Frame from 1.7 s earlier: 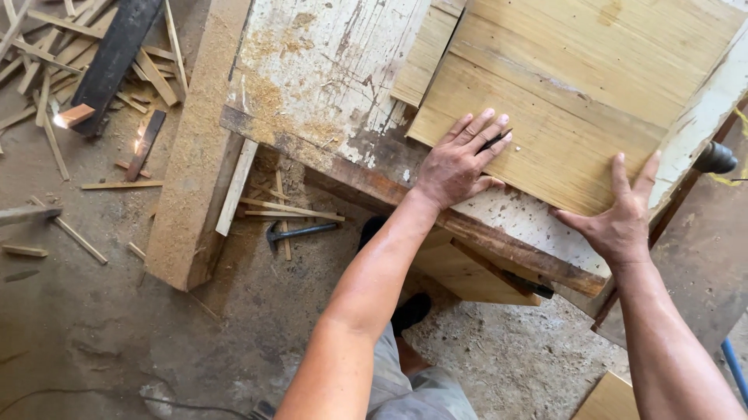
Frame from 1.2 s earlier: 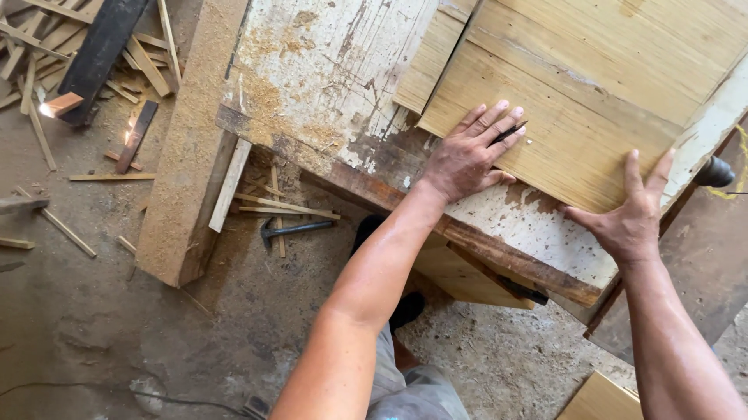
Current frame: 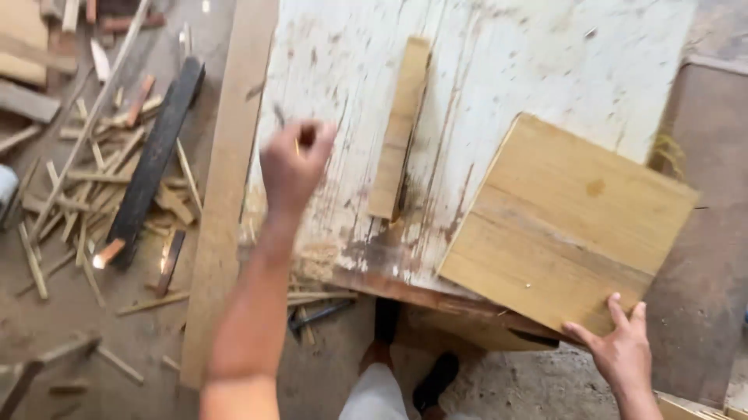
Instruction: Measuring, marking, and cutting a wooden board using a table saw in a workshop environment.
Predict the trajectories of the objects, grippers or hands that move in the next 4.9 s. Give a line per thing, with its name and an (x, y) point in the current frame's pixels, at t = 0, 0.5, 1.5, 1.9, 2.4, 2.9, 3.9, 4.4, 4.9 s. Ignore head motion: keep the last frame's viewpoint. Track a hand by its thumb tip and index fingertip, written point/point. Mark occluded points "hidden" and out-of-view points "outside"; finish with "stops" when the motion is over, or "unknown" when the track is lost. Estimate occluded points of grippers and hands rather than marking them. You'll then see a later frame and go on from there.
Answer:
square wooden board with a round brown stain: (566, 229) (561, 231) (544, 238) (506, 319) (490, 315) (496, 332) (486, 329) (489, 323) (489, 321)
black pencil: (282, 117) hidden hidden (383, 335) (370, 352) (357, 369) (439, 394) (441, 390) (441, 388)
narrow wooden offcut strip: (400, 128) (388, 129) (116, 301) stops
left hand: (334, 130)/(329, 136) (415, 38)/(386, 31) (456, 362)/(457, 354) (419, 338)/(409, 328) (404, 384)/(404, 372) (380, 372)/(381, 359) (436, 402)/(450, 380) (436, 397)/(451, 378) (435, 395)/(451, 377)
right hand: (565, 322)/(614, 290) (559, 323)/(612, 291) (536, 342)/(585, 334) (600, 345)/(605, 344) (518, 395)/(502, 377) outside/(578, 378) outside/(564, 390) stops

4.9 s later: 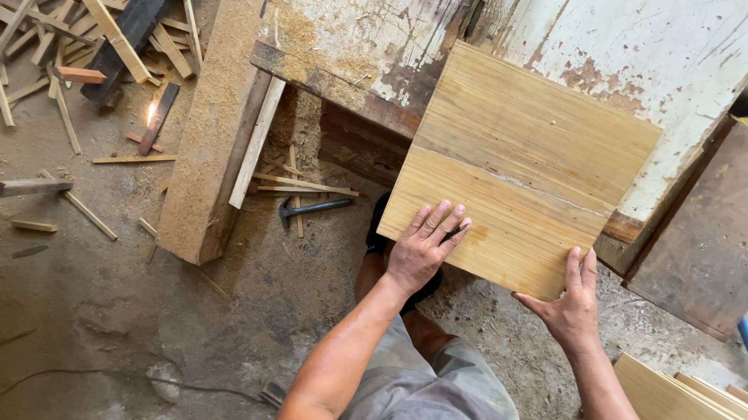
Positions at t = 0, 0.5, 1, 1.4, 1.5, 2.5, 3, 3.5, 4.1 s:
square wooden board with a round brown stain: (519, 173) (521, 171) (518, 176) (519, 173) (520, 175) (523, 164) (525, 158) (528, 152) (534, 140)
black pencil: (455, 232) (454, 229) (452, 235) (453, 232) (453, 233) (457, 224) (459, 218) (461, 211) (465, 198)
left hand: (446, 240)/(468, 220) (446, 237)/(470, 218) (444, 243)/(467, 222) (447, 240)/(469, 220) (447, 240)/(469, 220) (447, 231)/(471, 212) (450, 226)/(473, 206) (453, 220)/(475, 200) (457, 208)/(480, 188)
right hand: (519, 297)/(579, 243) (516, 295)/(578, 242) (516, 301)/(575, 250) (515, 299)/(575, 247) (516, 299)/(575, 247) (516, 292)/(576, 240) (518, 288)/(578, 237) (520, 283)/(578, 234) (525, 272)/(584, 222)

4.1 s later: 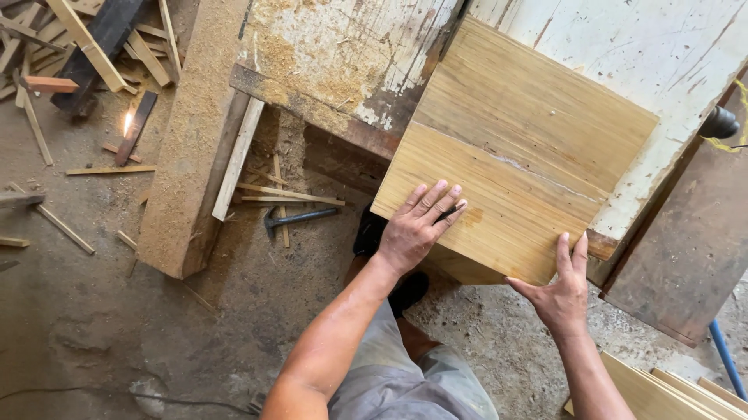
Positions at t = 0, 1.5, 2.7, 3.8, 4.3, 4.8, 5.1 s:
square wooden board with a round brown stain: (515, 153) (546, 105) (566, 72) (568, 40) (561, 61) (524, 126) (525, 125)
black pencil: (450, 211) (474, 175) (496, 141) (513, 108) (497, 136) (459, 199) (457, 199)
left hand: (442, 220)/(464, 201) (484, 207)/(493, 171) (498, 181)/(512, 141) (508, 156)/(526, 111) (498, 181)/(507, 140) (463, 231)/(472, 197) (459, 232)/(468, 200)
right hand: (509, 281)/(565, 232) (537, 233)/(595, 181) (559, 210)/(616, 159) (571, 185)/(633, 137) (555, 207)/(610, 160) (523, 259)/(574, 212) (519, 262)/(570, 215)

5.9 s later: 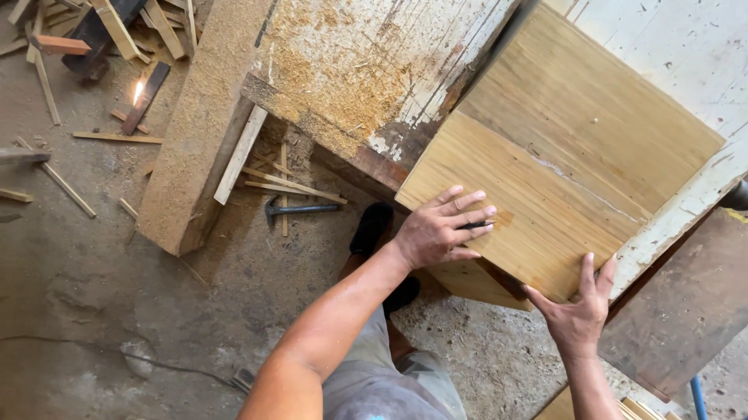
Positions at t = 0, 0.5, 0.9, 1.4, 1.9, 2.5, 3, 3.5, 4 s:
square wooden board with a round brown stain: (559, 156) (590, 118) (607, 99) (620, 80) (637, 64) (608, 168) (553, 249) (418, 271) (309, 289)
black pencil: (473, 225) (505, 187) (521, 169) (538, 148) (554, 130) (531, 224) (305, 402) hidden hidden
left hand: (476, 256)/(489, 224) (503, 223)/(519, 189) (519, 207)/(535, 170) (533, 191)/(550, 153) (545, 177)/(564, 137) (526, 255)/(540, 226) outside/(324, 403) outside outside
right hand: (528, 290)/(589, 253) (557, 258)/(619, 218) (572, 243)/(638, 204) (586, 227)/(655, 189) (597, 214)/(670, 175) (585, 289)/(633, 262) (595, 338)/(580, 309) unknown

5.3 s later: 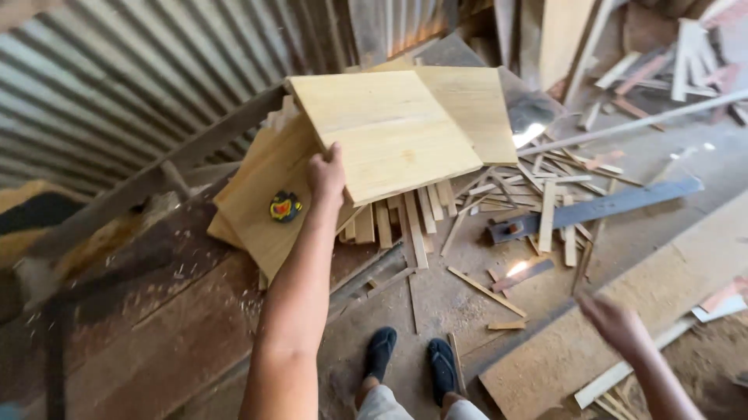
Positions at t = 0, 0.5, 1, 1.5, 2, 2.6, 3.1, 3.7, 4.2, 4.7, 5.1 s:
square wooden board with a round brown stain: (383, 131) (404, 130) hidden hidden hidden hidden hidden hidden hidden hidden hidden
left hand: (336, 144)/(333, 160) outside (397, 396)/(397, 378) outside outside outside outside outside outside outside outside

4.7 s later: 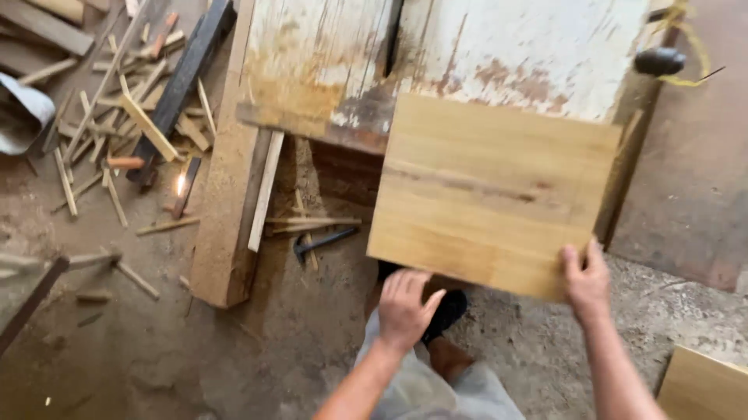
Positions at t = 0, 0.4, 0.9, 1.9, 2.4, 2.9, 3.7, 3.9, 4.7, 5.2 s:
square wooden board with a dark crack: (493, 196) (476, 208) (480, 194) (481, 187) (476, 184) stops
left hand: (441, 291)/(428, 279) (428, 268)/(442, 244) (424, 257)/(443, 237) (426, 255)/(442, 238) (423, 251)/(440, 236) stops
right hand: (564, 249)/(571, 233) (509, 299)/(565, 245) (507, 307)/(558, 239) (510, 305)/(557, 244) (505, 303)/(548, 239) (502, 301)/(547, 235) (527, 221)/(572, 192) (527, 225)/(570, 197) stops

